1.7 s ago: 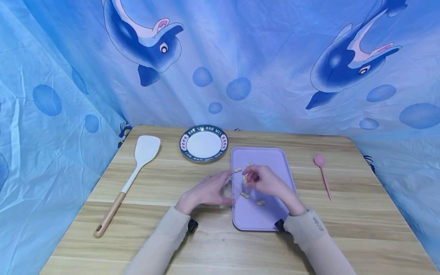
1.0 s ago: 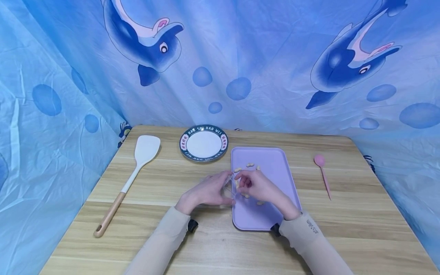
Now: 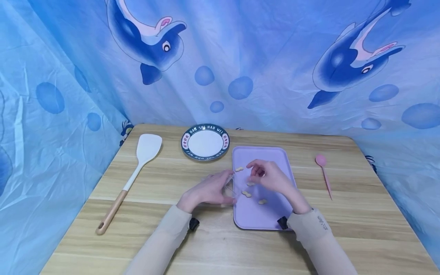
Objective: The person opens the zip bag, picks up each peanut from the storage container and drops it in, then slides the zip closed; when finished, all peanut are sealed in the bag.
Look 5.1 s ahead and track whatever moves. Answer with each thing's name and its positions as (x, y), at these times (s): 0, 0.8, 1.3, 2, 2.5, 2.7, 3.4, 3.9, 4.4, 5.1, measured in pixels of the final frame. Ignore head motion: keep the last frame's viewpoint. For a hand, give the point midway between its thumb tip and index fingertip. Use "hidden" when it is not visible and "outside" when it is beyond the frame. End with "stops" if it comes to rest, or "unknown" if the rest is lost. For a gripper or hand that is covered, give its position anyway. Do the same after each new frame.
peanut in shell: (260, 168) (260, 168) (260, 168) (259, 169) (253, 168) (249, 171) (238, 183) hidden hidden hidden
right hand: (244, 176) (261, 168) (256, 171) (256, 172) (249, 172) (245, 174) (234, 187) stops

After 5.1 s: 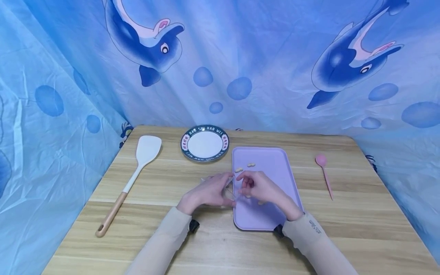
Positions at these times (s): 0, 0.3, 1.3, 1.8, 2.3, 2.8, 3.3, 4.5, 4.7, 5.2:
peanut in shell: (251, 165) (251, 165) (251, 165) (251, 166) (251, 166) (249, 167) (241, 173) hidden hidden hidden
right hand: (235, 189) (240, 182) (249, 167) (247, 168) (247, 168) (246, 169) (240, 176) (234, 192) (234, 191) (241, 183)

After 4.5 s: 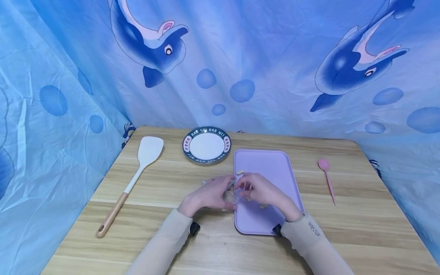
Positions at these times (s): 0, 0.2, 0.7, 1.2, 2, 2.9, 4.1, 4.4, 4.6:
peanut in shell: (252, 187) (252, 187) (252, 187) (252, 187) (252, 188) (253, 186) (240, 188) stops
right hand: (235, 194) (236, 193) (243, 186) (251, 182) (250, 191) (251, 190) (236, 192) stops

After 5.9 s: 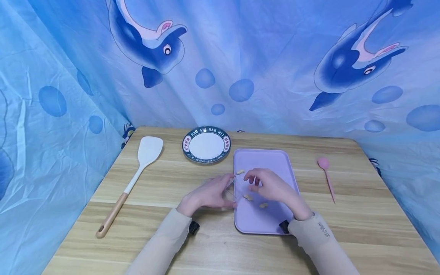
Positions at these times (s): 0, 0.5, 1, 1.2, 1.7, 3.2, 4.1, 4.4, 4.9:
peanut in shell: (263, 205) (263, 205) (263, 205) (262, 205) (262, 205) (243, 188) hidden hidden hidden
right hand: (244, 186) (256, 191) (259, 207) (259, 209) (258, 210) (238, 192) (232, 195) stops

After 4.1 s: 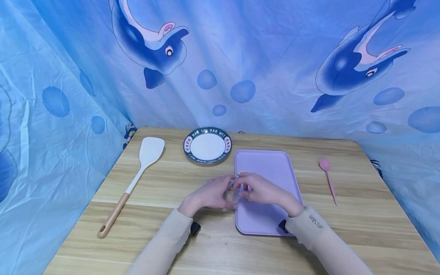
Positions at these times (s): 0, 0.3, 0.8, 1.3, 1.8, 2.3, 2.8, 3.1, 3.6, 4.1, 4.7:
peanut in shell: (248, 198) (248, 198) (248, 198) (248, 198) (248, 198) (248, 198) (248, 197) (250, 192) (247, 187) (239, 189) hidden
right hand: (233, 195) (233, 195) (235, 193) (244, 189) (246, 198) (243, 202) (244, 201) (247, 195) (243, 189) (234, 192) (234, 194)

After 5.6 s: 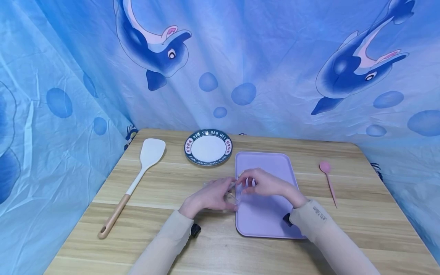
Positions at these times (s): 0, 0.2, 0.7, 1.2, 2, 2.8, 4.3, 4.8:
right hand: (237, 190) (238, 185) (240, 174) (239, 177) (241, 176) (240, 186) (236, 192) (232, 194)

